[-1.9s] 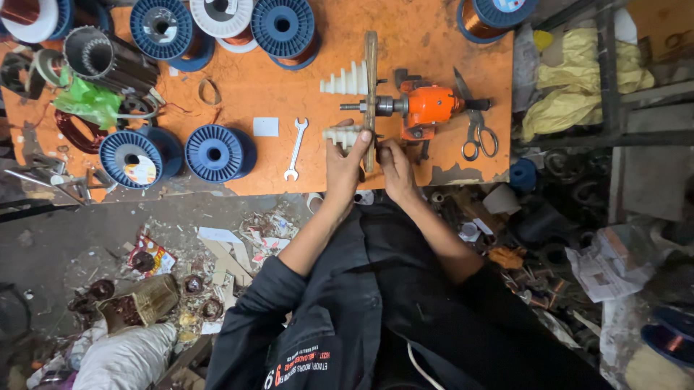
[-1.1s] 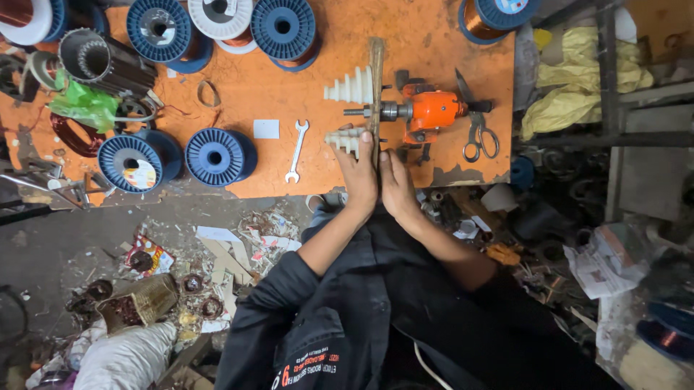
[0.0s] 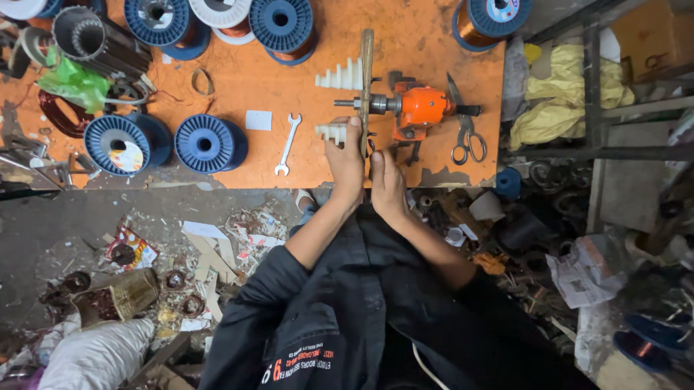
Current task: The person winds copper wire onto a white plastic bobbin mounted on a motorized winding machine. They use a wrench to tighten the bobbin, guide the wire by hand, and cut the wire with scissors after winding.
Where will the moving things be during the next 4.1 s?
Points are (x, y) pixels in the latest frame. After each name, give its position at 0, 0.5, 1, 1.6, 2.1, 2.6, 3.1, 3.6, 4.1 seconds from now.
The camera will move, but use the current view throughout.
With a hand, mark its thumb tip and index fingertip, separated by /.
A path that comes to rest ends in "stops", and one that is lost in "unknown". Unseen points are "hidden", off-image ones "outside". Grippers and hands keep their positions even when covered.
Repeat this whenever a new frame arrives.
small metal wrench: (371, 146) (370, 140) hidden hidden hidden hidden hidden hidden (313, 167)
left hand: (352, 120)/(353, 121) (355, 123)/(349, 117) (355, 122)/(354, 124) (354, 123)/(353, 122) (356, 123)/(353, 122) (358, 123)/(350, 117) (355, 121)/(351, 121) (353, 117)/(347, 118) (337, 201)/(337, 158)
right hand: (378, 155)/(373, 152) (373, 147)/(374, 154) (371, 152)/(372, 150) (373, 146)/(371, 145) (373, 148)/(370, 146) (375, 144)/(370, 161) (375, 144)/(370, 137) (376, 144)/(369, 138) (363, 181)/(353, 171)

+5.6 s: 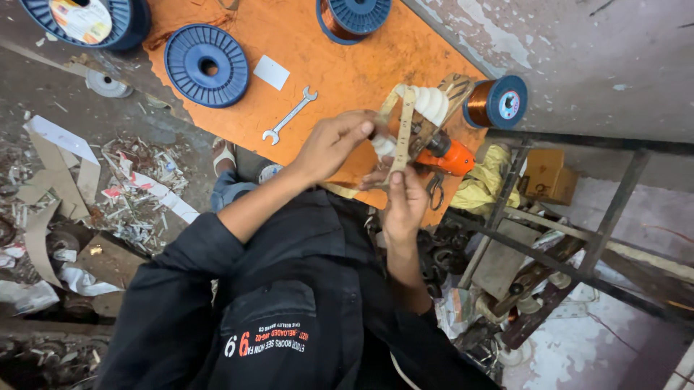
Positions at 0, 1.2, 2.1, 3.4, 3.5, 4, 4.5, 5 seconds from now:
wooden winding arm with white stepped bobbins: (423, 128) (423, 128) (418, 118) (446, 129) (446, 129) (446, 129) (446, 129) (471, 121)
yellowish measuring tape: (404, 130) (391, 133) (334, 100) (220, 72) (228, 65) (259, 32) outside outside
small metal wrench: hidden hidden hidden (368, 158) (361, 171) (359, 179) (382, 172) (402, 145)
left hand: (372, 126)/(381, 135) (399, 107)/(398, 77) (329, 85)/(335, 91) outside unknown
right hand: (397, 175)/(385, 160) (367, 172)/(360, 163) (363, 139)/(367, 129) (371, 164)/(361, 173) (362, 173)/(353, 183) (362, 184)/(354, 196) (387, 177)/(374, 186) (400, 153)/(388, 167)

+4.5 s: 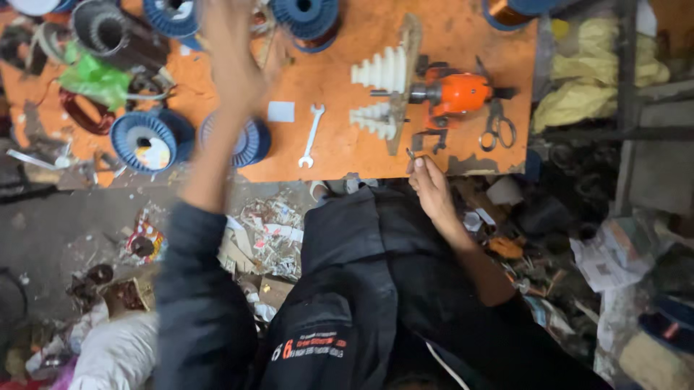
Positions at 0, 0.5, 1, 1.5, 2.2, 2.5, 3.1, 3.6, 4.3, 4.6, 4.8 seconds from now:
wooden winding arm with white stepped bobbins: (401, 89) (420, 76) (416, 78) (408, 77) (407, 74) (407, 73) (402, 72) stops
small metal wrench: (411, 156) (406, 124) (404, 149) hidden hidden hidden hidden hidden hidden hidden hidden
left hand: (267, 34)/outside (395, 117)/(368, 74) (392, 109)/(383, 92) (383, 103)/(377, 95) (382, 98)/(378, 95) (382, 97)/(380, 97) (385, 97)/(381, 97) stops
right hand: (420, 159)/(412, 173) (411, 132)/(405, 150) (403, 125)/(398, 143) (398, 125)/(394, 126) (397, 127)/(394, 125) (396, 117)/(395, 117) (403, 122)/(400, 135) (396, 123)/(398, 116) (403, 121)/(402, 130) (398, 120)/(399, 113) (398, 120)/(401, 108)

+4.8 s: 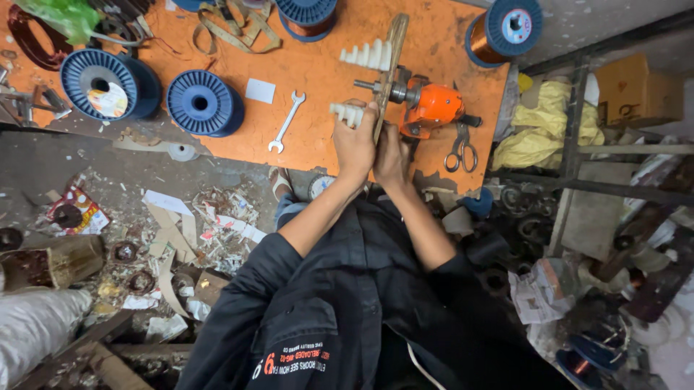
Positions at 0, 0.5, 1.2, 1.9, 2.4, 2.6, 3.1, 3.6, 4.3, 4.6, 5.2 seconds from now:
small metal wrench: hidden hidden hidden hidden hidden hidden (389, 149) hidden hidden hidden (365, 129)
left hand: (370, 104)/(364, 106) (370, 106)/(365, 108) (369, 108)/(362, 108) (370, 107)/(363, 111) (372, 106)/(363, 107) (371, 106)/(364, 108) (370, 107)/(362, 106) (372, 102)/(363, 103) (374, 100)/(365, 104) (373, 98)/(363, 102) (278, 73)/(280, 60)
right hand: (378, 131)/(381, 120) (378, 132)/(378, 122) (386, 127)/(374, 135) (381, 129)/(378, 127) (384, 130)/(375, 139) (382, 129)/(374, 139) (388, 129)/(379, 144) (384, 135)/(377, 145) (380, 115)/(375, 112) (382, 129)/(379, 124) (367, 140)/(368, 132)

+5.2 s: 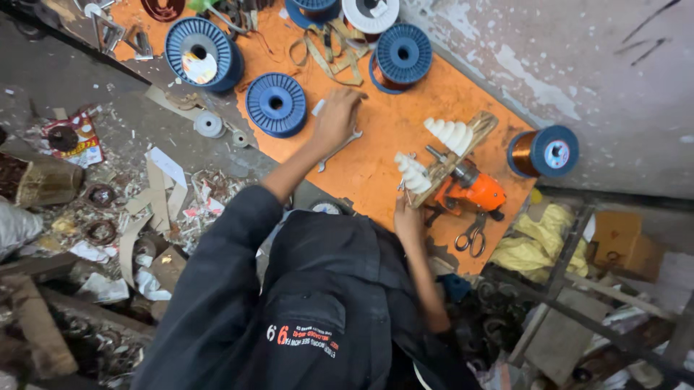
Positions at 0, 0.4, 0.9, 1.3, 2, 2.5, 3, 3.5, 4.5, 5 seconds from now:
yellowish measuring tape: (332, 54) (358, 51) (396, 141) (357, 132) (369, 137) (388, 212) (387, 232) (402, 217) (413, 183) (441, 206)
small metal wrench: (402, 186) (404, 169) stops
left hand: (355, 110)/(361, 102) (358, 45)/(360, 47) (383, 137)/(407, 123) (309, 47)/(335, 36) (343, 127)/(340, 88) (352, 234)/(358, 228) (346, 215)/(355, 196) (375, 232)/(386, 199) (379, 154)/(399, 134) (425, 192)/(439, 180)
right hand: (400, 196)/(401, 189) (384, 234)/(382, 225) (377, 185)/(368, 180) (398, 256)/(390, 262) (379, 242)/(377, 235) (431, 222)/(437, 209) (412, 233)/(413, 213) (444, 227)/(446, 208) (438, 217)/(437, 200) (443, 222)/(454, 205)

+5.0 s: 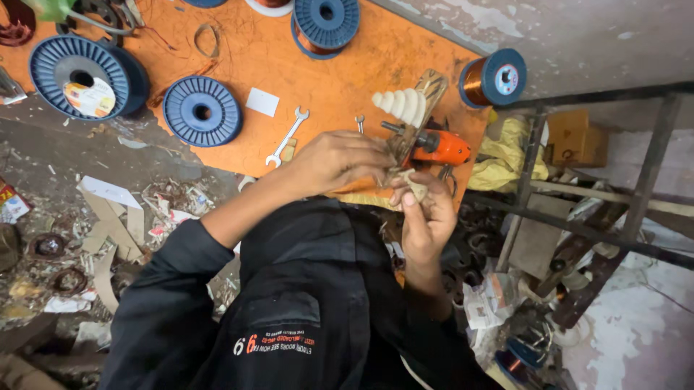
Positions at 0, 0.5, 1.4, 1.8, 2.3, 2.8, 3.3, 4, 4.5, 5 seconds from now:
wooden winding arm with white stepped bobbins: (412, 124) (412, 124) (412, 124) (412, 124) (412, 124) (412, 124) (412, 124) (412, 124) (403, 99) (425, 99)
yellowish measuring tape: (399, 184) (395, 137) (388, 133) (385, 132) (387, 143) (245, 175) (235, 34) outside stops
small metal wrench: (360, 126) (360, 126) (360, 126) (360, 126) (360, 126) (360, 126) (358, 119) (354, 109) (365, 119) (378, 131)
left hand: (379, 174)/(389, 157) (360, 101)/(360, 97) (371, 117)/(369, 99) (371, 113)/(367, 94) (368, 145)/(366, 110) (162, 81)/(184, 88) (265, 31)/(285, 33) (272, 61)/(266, 53) (392, 129)/(378, 105) (406, 116)/(395, 119)
right hand: (406, 195)/(413, 174) (395, 186)/(385, 166) (362, 188)/(352, 177) (354, 182)/(348, 171) (366, 193)/(370, 179) (280, 221)/(277, 180) (287, 107)/(318, 68) (354, 147)/(361, 135) (358, 121)/(355, 122) (393, 138)/(388, 137)

